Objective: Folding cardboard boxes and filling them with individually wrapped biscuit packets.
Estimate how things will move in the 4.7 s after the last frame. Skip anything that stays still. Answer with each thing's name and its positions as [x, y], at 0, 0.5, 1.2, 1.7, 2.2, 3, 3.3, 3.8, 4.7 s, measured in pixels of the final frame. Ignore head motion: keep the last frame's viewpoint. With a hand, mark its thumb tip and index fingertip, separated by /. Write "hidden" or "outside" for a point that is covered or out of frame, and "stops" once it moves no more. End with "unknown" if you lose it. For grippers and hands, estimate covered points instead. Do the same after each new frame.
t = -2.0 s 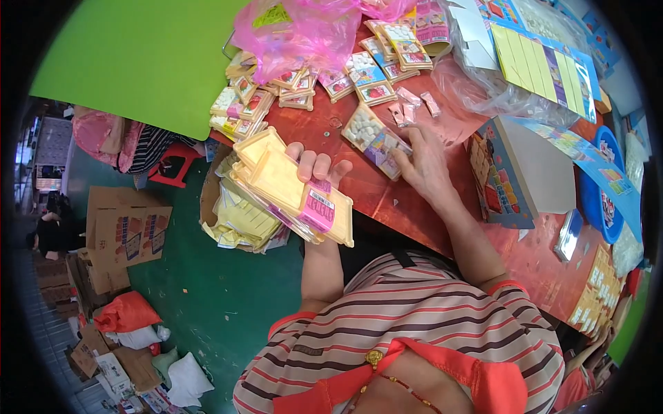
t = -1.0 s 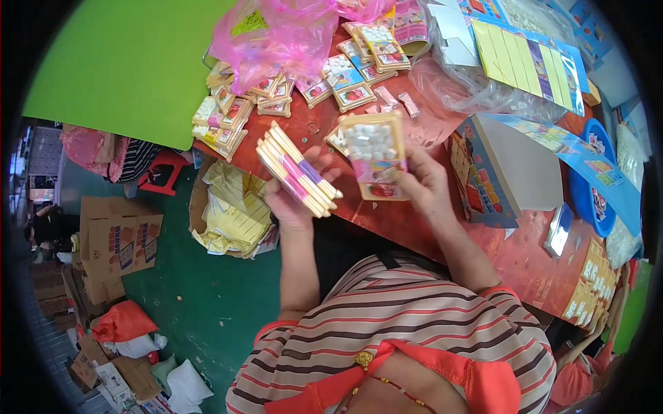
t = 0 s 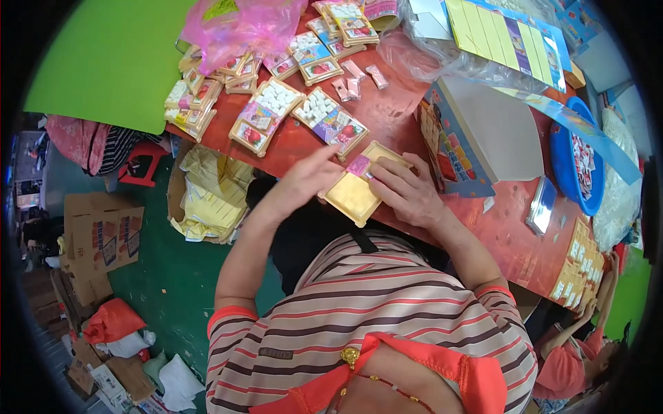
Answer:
yellow snack packet with pink label: [365, 183] [379, 187] [381, 183] [377, 187] [376, 176] stops
left hand: [331, 171]/[334, 145] [361, 191]/[352, 155] [360, 181]/[355, 172] [361, 181]/[359, 176] [359, 180]/[354, 173] [358, 187]/[356, 183] [362, 180]/[361, 178] stops
right hand: [389, 192]/[377, 181] [401, 188]/[399, 166] [403, 221]/[394, 193] [392, 220]/[391, 185] [380, 224]/[384, 189] [393, 216]/[385, 186] [393, 212]/[385, 186] [387, 187]/[381, 174] [392, 171]/[391, 167]

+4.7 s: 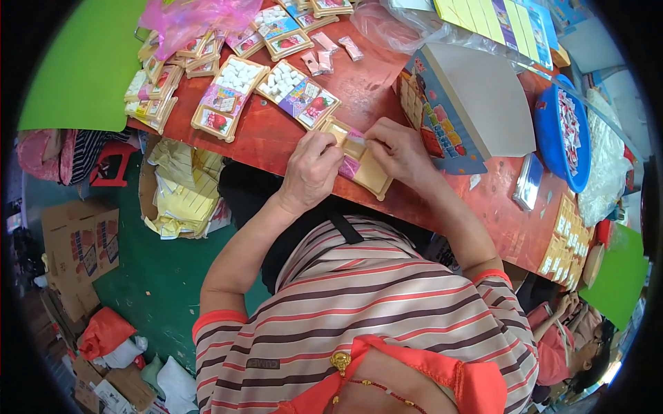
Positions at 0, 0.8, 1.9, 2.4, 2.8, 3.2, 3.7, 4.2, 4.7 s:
yellow snack packet with pink label: [354, 157] [352, 161] [346, 165] [346, 172] [330, 182] [322, 184] [324, 176] [276, 166] [291, 178]
left hand: [337, 159]/[338, 154] [340, 153]/[341, 150] [333, 144]/[345, 130] [319, 184]/[307, 164] [333, 184]/[332, 167] [318, 191]/[312, 161] [319, 190]/[317, 159] [308, 179]/[287, 144] [317, 190]/[275, 157]
right hand: [370, 148]/[369, 144] [362, 176]/[361, 170] [347, 205]/[349, 177] [349, 216]/[353, 180] [344, 225]/[335, 195] [331, 189]/[317, 168] [331, 179]/[320, 163] [306, 187]/[301, 174] [299, 215]/[290, 167]

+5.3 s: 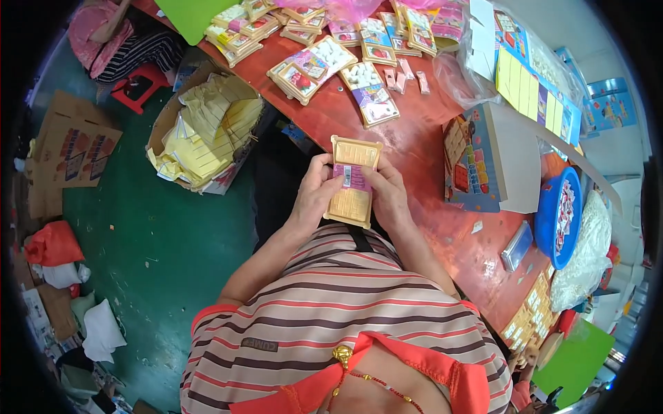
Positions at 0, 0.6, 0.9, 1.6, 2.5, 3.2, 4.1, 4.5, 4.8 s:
stack of yellow snack packets: [312, 69] [312, 69] [312, 69] [312, 69] [323, 78] [349, 87] [372, 157] [374, 186] [526, 239]
yellow snack packet with pink label: [352, 181] [348, 169] [318, 159] [323, 152] hidden hidden hidden hidden hidden
yellow snack packet with purple label: [370, 93] [370, 93] [366, 90] [337, 143] [353, 77] [364, 88] hidden hidden hidden
left hand: [342, 176]/[343, 162] [352, 190]/[339, 146] [316, 152]/[330, 133] [327, 141]/[334, 117] [306, 62]/[306, 68] [336, 86]/[318, 66] [356, 138]/[365, 118] [362, 174]/[384, 154] [504, 147]/[523, 98]
right hand: [363, 169]/[356, 153] [344, 186]/[350, 148] [352, 135]/[363, 97] [347, 160]/[351, 129] [355, 68]/[350, 63] [364, 89]/[364, 64] [360, 177]/[394, 127] [394, 208]/[426, 156] [512, 273]/[537, 217]

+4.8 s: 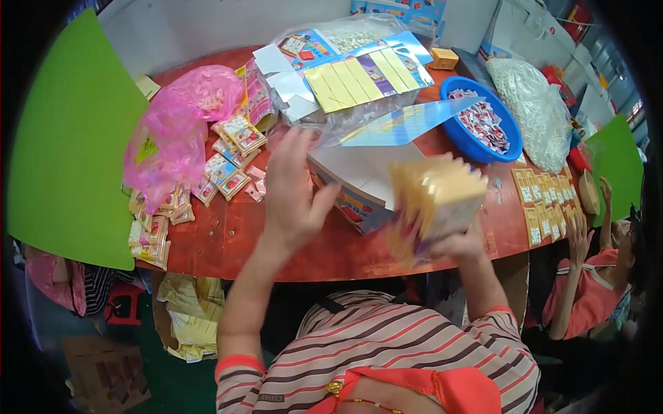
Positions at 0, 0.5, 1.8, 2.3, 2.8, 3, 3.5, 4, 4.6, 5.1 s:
stack of yellow snack packets: [435, 205] [388, 167] [362, 194] [364, 189] hidden hidden hidden hidden hidden hidden
blue cardboard display box with lid: [365, 186] [374, 177] [378, 193] [384, 184] [399, 192] [395, 183] [355, 193] [369, 199] stops
stack of yellow snack packets: [230, 160] [230, 160] [230, 160] [230, 160] [230, 160] [230, 160] [230, 160] [234, 158] [238, 169] [241, 202]
left hand: [333, 181]/[307, 134] [326, 174]/[329, 161] [329, 189]/[348, 183] [334, 191]/[346, 179] [358, 204]/[334, 169] [251, 226]/[225, 206] [144, 232]/[133, 228] [220, 186]/[220, 179] [235, 187]/[234, 180] [245, 219]/[239, 206]
right hand: [434, 252]/[421, 185] [415, 188]/[395, 152] [359, 186]/[353, 185] [364, 181]/[366, 209] [380, 186]/[393, 195] [391, 165]/[404, 178] [324, 223]/[320, 204] [243, 140]/[253, 124] [250, 176]/[252, 148] [250, 210]/[246, 182]

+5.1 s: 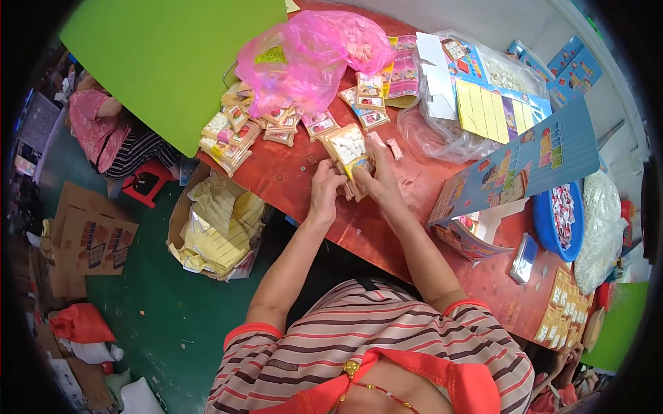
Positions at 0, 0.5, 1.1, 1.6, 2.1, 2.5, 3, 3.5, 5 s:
stack of yellow snack packets: [349, 158] [319, 186] [316, 203] [313, 204] [310, 202] [317, 198] [339, 177] [321, 176] [274, 184]
yellow snack packet with blue label: [365, 109] [365, 109] [365, 109] [365, 109] [365, 109] [365, 109] [365, 109] [365, 109] [348, 99]
left hand: [343, 175]/[342, 160] [306, 180]/[330, 163] [307, 189]/[329, 185] [303, 186]/[326, 188] [311, 182]/[322, 189] [296, 188]/[321, 185] [330, 181]/[334, 166] [309, 180]/[312, 164] [259, 185]/[279, 168]
right hand: [356, 171]/[364, 144] [327, 221]/[329, 182] [334, 238]/[329, 210] [330, 233]/[323, 205] [326, 234]/[321, 208] [325, 219]/[332, 191] [348, 175]/[352, 175] [369, 98]/[388, 104] [352, 110]/[366, 107]

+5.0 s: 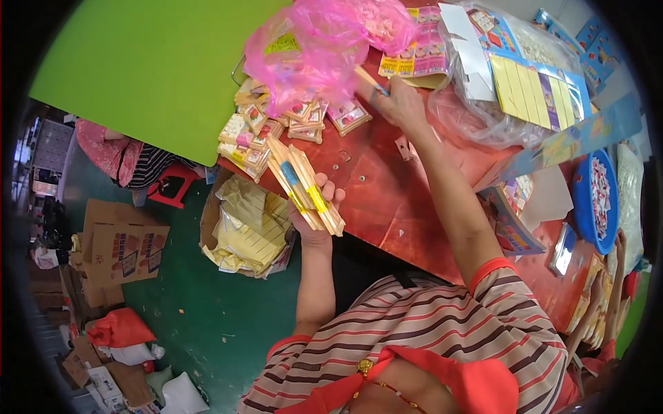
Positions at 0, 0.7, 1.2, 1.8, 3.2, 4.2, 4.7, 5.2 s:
blue cardboard display box with lid: [521, 210] [521, 210] [521, 210] [521, 210] [521, 210] [521, 210] [521, 210] [546, 216]
stack of yellow snack packets: [305, 188] [337, 182] [320, 188] [337, 190] [411, 248] [408, 202] [423, 255] [561, 217]
yellow snack packet with blue label: [375, 85] [357, 174] hidden hidden hidden hidden hidden hidden
yellow snack packet with pink label: [348, 116] [348, 116] [343, 116] [372, 165] [397, 213] hidden hidden hidden
left hand: [288, 193]/[309, 173] [325, 193]/[322, 166] [299, 203]/[307, 178] [321, 207]/[324, 177] [399, 257]/[401, 244] [372, 196]/[391, 168] [373, 224]/[412, 190] [503, 231]/[507, 225]
right hand: [381, 96]/[395, 90] [367, 173]/[361, 173] [337, 116]/[359, 95] [380, 180]/[378, 165] [413, 262]/[415, 221] [396, 223]/[411, 170] [434, 273]/[461, 212] [559, 242]/[567, 214]

